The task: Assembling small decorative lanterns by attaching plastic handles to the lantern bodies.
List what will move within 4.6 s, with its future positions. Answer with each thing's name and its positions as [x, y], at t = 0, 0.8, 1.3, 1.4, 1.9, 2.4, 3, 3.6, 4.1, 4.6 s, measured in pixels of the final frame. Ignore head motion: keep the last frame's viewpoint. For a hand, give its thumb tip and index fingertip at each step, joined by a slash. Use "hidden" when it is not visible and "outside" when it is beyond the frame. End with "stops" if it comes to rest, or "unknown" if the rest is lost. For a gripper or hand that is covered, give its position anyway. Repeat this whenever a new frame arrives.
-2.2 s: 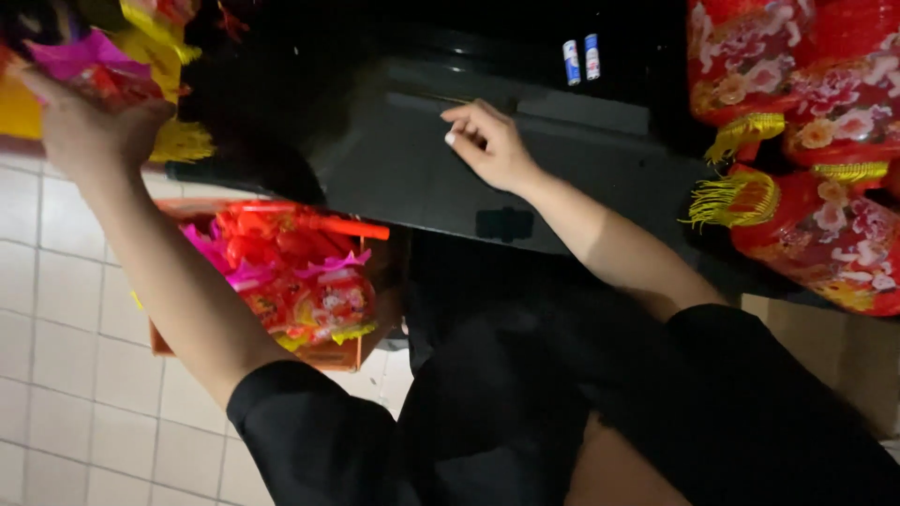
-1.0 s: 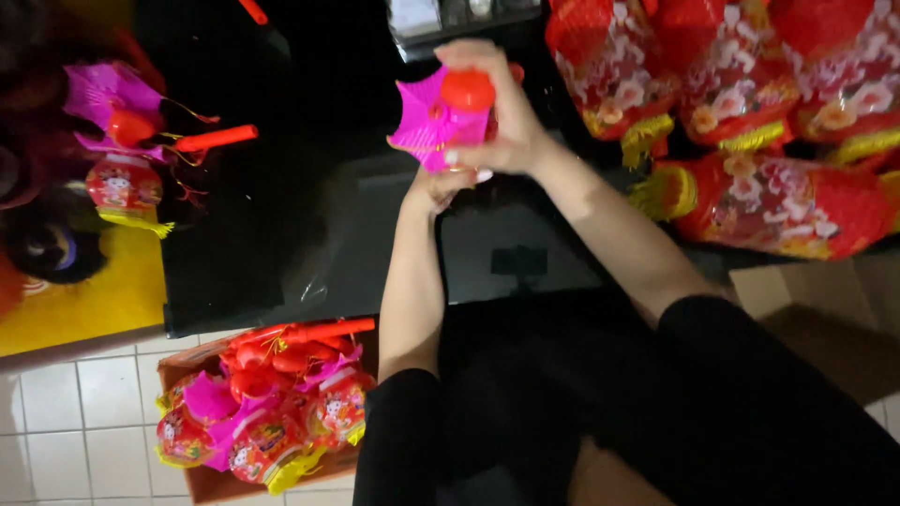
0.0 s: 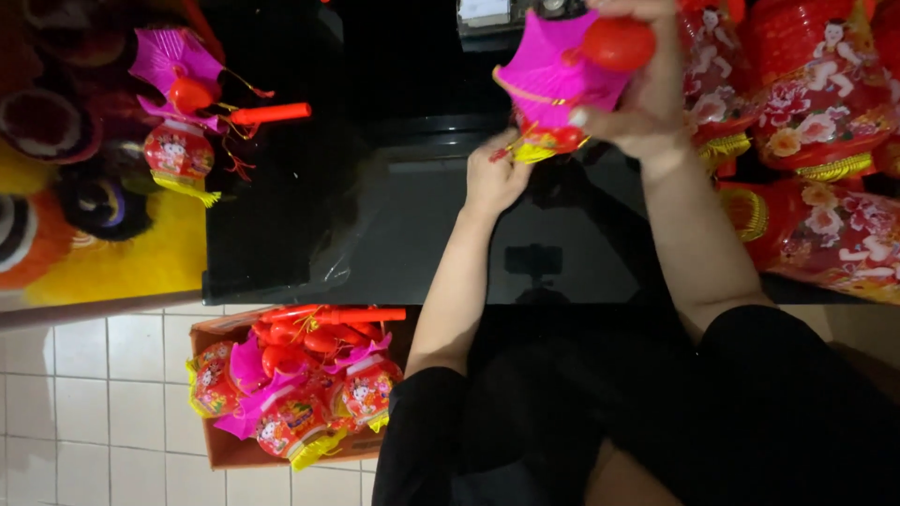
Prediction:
small red lantern with magenta roof and yellow fringe: [555, 96] [515, 166] [470, 217] [455, 204] [468, 216] [495, 165] [475, 169] [485, 172] [498, 185] [534, 200]
red plastic handle tube: hidden hidden [495, 139] [490, 143] [532, 197] [627, 127] [593, 165] [599, 157] [601, 157] [587, 168]
left hand: [529, 150]/[521, 152] [526, 182]/[496, 95] [464, 208]/[453, 144] [453, 219]/[445, 158] [427, 207]/[425, 157] [453, 162]/[459, 128] [458, 147]/[463, 130] [466, 154]/[472, 135] [483, 164]/[492, 145] [523, 194]/[524, 150]
right hand: [570, 117]/[605, 19] [547, 173]/[556, 69] [526, 202]/[498, 165] [523, 179]/[519, 170] [499, 196]/[472, 175] [620, 118]/[593, 91] [595, 151]/[575, 157] [604, 144]/[581, 161] [607, 146]/[582, 162] [554, 212]/[556, 154]

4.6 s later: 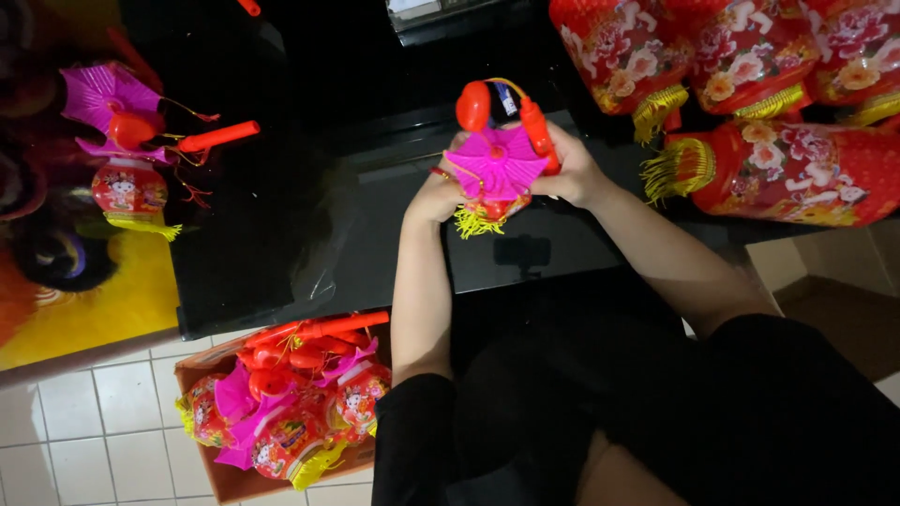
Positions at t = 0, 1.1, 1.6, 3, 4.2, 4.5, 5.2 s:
small red lantern with magenta roof and yellow fringe: [494, 180] [496, 157] [502, 170] [392, 151] stops
red plastic handle tube: [540, 139] [532, 236] [569, 126] [539, 152] [528, 123] [527, 121] [521, 130]
left hand: [481, 176]/[476, 132] [482, 196]/[481, 123] [519, 213]/[518, 153] [513, 140]/[523, 107] [486, 117]/[491, 102] [481, 116]/[487, 101] [474, 113]/[478, 109]
right hand: [515, 188]/[507, 131] [513, 216]/[529, 212] [528, 145]/[541, 111] [530, 134]/[533, 175] [553, 119]/[546, 108] [554, 122]/[544, 97] [529, 138]/[520, 133]

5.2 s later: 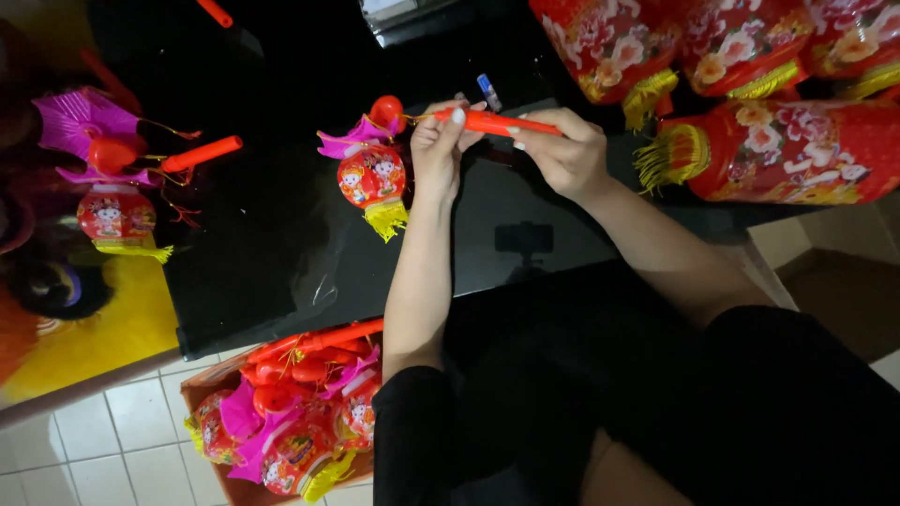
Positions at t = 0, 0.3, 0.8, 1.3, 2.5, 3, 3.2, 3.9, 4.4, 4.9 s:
red plastic handle tube: [509, 125] [501, 116] [421, 124] [436, 123] [469, 135] [461, 134] [459, 132] [432, 130] [444, 131] [452, 133]
blue and white AA battery: [466, 106] [466, 106] [466, 106] hidden [490, 70] hidden hidden hidden hidden hidden
blue and white AA battery: [488, 91] [488, 91] [488, 91] [488, 91] hidden hidden hidden [466, 97] [486, 105] [490, 69]
left hand: [459, 111]/[463, 106] [423, 108]/[432, 126] [415, 104]/[405, 125] [433, 101]/[422, 119] [482, 130]/[454, 135] [475, 124]/[447, 132] [473, 122]/[447, 133] [436, 108]/[423, 127] [454, 114]/[433, 131] [462, 117]/[440, 131]
right hand: [518, 133]/[508, 129] [520, 136]/[511, 124] [478, 103]/[474, 79] [460, 126]/[462, 114] [498, 62]/[502, 50] [478, 86]/[472, 61] [482, 106]/[478, 90] [457, 130]/[465, 121] [485, 114]/[486, 98] [495, 58]/[492, 46]

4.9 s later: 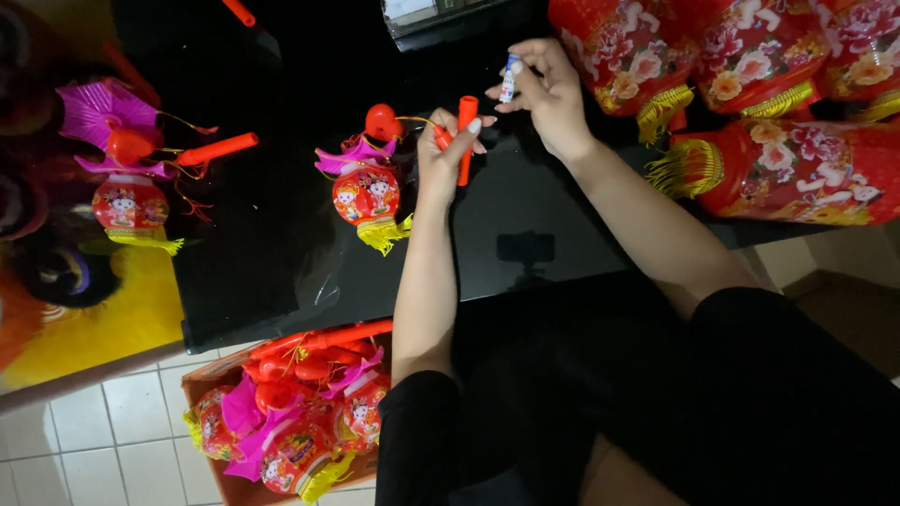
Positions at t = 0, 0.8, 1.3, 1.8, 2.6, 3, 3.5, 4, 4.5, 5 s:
red plastic handle tube: [465, 141] [482, 162] [464, 122] [479, 128] [477, 130] [475, 128] [477, 123] [486, 120] stops
blue and white AA battery: [508, 80] [489, 126] [424, 106] [436, 114] hidden hidden hidden hidden hidden hidden
left hand: [476, 125]/[454, 138] [493, 145]/[473, 147] [417, 102]/[435, 120] [412, 113]/[424, 119] [408, 103]/[432, 94] [431, 106]/[432, 103] [445, 114]/[434, 90] [452, 111]/[442, 91] [461, 114]/[444, 105] [467, 115]/[451, 91]
right hand: [511, 69]/[509, 58] [476, 139]/[465, 81] [472, 139]/[457, 116] [480, 137]/[473, 116] [474, 138]/[469, 118] [476, 136]/[469, 119] [491, 125]/[475, 114] [485, 133]/[483, 115] stops

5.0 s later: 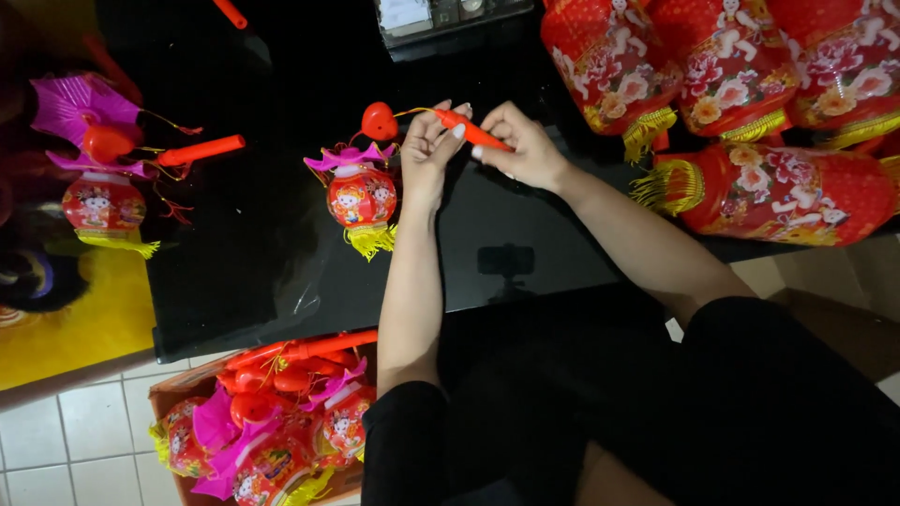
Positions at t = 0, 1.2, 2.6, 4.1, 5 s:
small red lantern with magenta roof and yellow fringe: [361, 194] [361, 194] [361, 194] [361, 194] [369, 176]
red plastic handle tube: [482, 136] [498, 155] [498, 153] [489, 160] [497, 136]
left hand: [463, 129]/[449, 104] [463, 137]/[459, 110] [465, 131]/[454, 105] [469, 139]/[461, 117] [503, 162]/[475, 120]
right hand: [479, 149]/[481, 129] [486, 136]/[473, 147] [486, 135]/[476, 137] [477, 147]/[475, 159] [491, 127]/[478, 122]

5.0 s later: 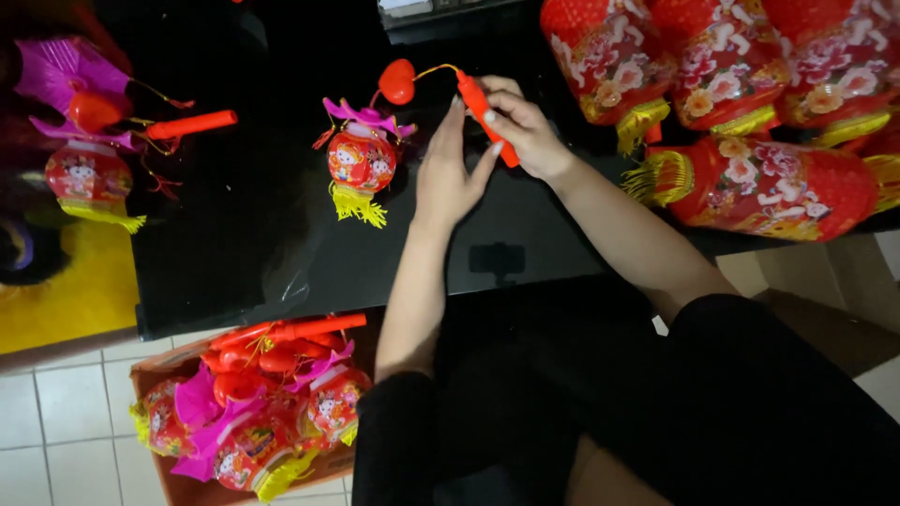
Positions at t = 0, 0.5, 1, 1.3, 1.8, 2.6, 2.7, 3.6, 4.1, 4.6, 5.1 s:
small red lantern with magenta roof and yellow fringe: [361, 157] [435, 175] [510, 217] [457, 183] [472, 201] [476, 204] [476, 202] [476, 205] [473, 204] [495, 207] [510, 235]
red plastic handle tube: [491, 125] [517, 181] [574, 139] [538, 163] [551, 180] [546, 177] [543, 178] [538, 179] [537, 181] [535, 186] [546, 198]
left hand: [496, 150]/[469, 107] [450, 236]/[374, 164] [496, 242]/[483, 157] [418, 183]/[445, 163] [434, 192]/[456, 168] [442, 196]/[465, 173] [442, 194]/[468, 173] [442, 199]/[459, 176] [443, 200]/[461, 175] [500, 248]/[486, 191] [505, 260]/[515, 246]
right hand: [485, 116]/[473, 110] [522, 177]/[484, 150] [585, 126]/[553, 91] [547, 132]/[516, 141] [559, 149]/[529, 160] [556, 156]/[521, 150] [553, 156]/[518, 150] [542, 158]/[511, 151] [542, 159]/[511, 153] [537, 194]/[528, 166] [556, 243]/[547, 235]

